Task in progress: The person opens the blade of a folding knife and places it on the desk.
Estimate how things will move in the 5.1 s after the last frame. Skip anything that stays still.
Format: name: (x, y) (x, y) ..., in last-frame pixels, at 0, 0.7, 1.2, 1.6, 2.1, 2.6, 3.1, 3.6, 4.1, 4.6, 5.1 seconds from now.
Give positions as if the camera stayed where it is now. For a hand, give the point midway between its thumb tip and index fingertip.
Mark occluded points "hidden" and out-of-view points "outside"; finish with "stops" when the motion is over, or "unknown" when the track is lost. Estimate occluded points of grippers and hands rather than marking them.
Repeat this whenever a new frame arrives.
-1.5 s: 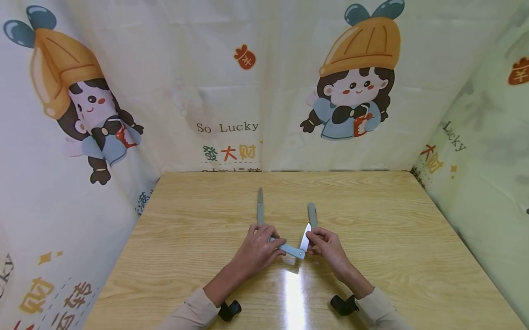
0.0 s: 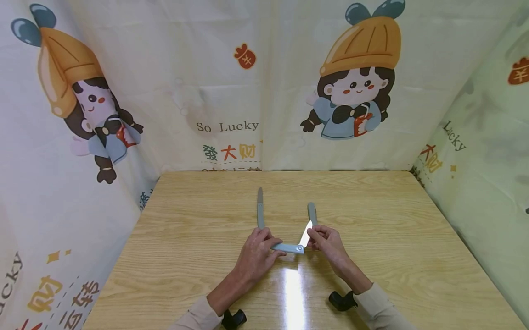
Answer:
light blue folding knife: (295, 248) (295, 244) (294, 244) (293, 243) (293, 242) (291, 240) (285, 210) (282, 202) (283, 205) stops
left hand: (284, 252) (283, 251) (283, 253) (282, 253) (283, 255) (277, 253) (281, 226) (283, 216) stops
right hand: (308, 235) (312, 231) (312, 232) (312, 232) (312, 232) (308, 229) (311, 222) (310, 229) stops

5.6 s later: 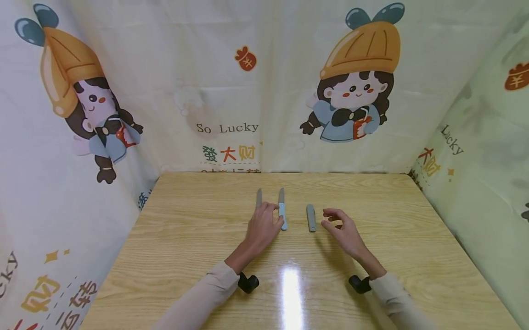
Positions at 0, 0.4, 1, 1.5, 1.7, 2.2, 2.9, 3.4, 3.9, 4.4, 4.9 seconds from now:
gray-green folding knife: (311, 218) (311, 218) (311, 218) (310, 223) (309, 226) (302, 236) (295, 241) (295, 244) (295, 246) stops
left hand: (280, 214) (283, 225) (287, 234) (289, 233) (291, 232) (296, 238) (296, 242) (296, 244) stops
right hand: (323, 218) (313, 216) (309, 219) (310, 223) (310, 225) (300, 235) (297, 237) (298, 239) stops

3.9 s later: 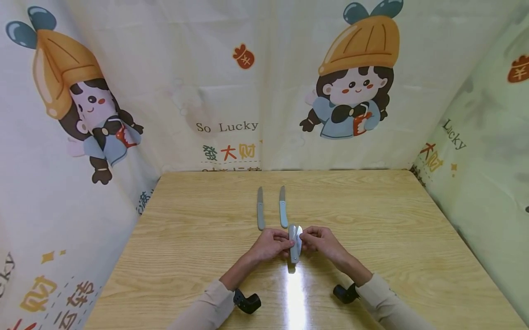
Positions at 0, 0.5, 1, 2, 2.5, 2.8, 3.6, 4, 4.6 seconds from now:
gray-green folding knife: (295, 244) (294, 245) (293, 247) (296, 256) (296, 259) (297, 260) (295, 254) (293, 251) (292, 245)
left hand: (295, 244) (293, 244) (292, 244) (292, 251) (290, 254) (288, 255) (283, 254) (280, 254) (277, 255)
right hand: (300, 238) (301, 240) (300, 239) (302, 245) (302, 244) (304, 244) (310, 237) (312, 236) (315, 238)

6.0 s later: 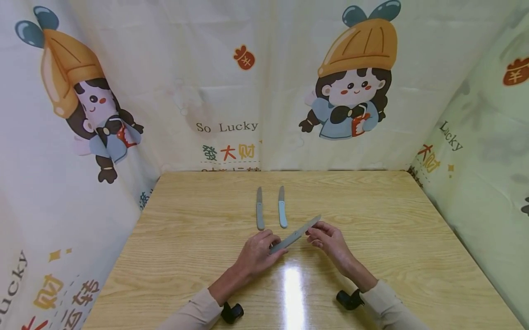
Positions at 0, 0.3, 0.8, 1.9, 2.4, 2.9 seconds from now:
gray-green folding knife: (293, 237) (295, 234) (297, 232) (299, 209) stops
left hand: (284, 252) (288, 251) (294, 248) (287, 250) stops
right hand: (309, 230) (302, 231) (299, 228) (301, 204) stops

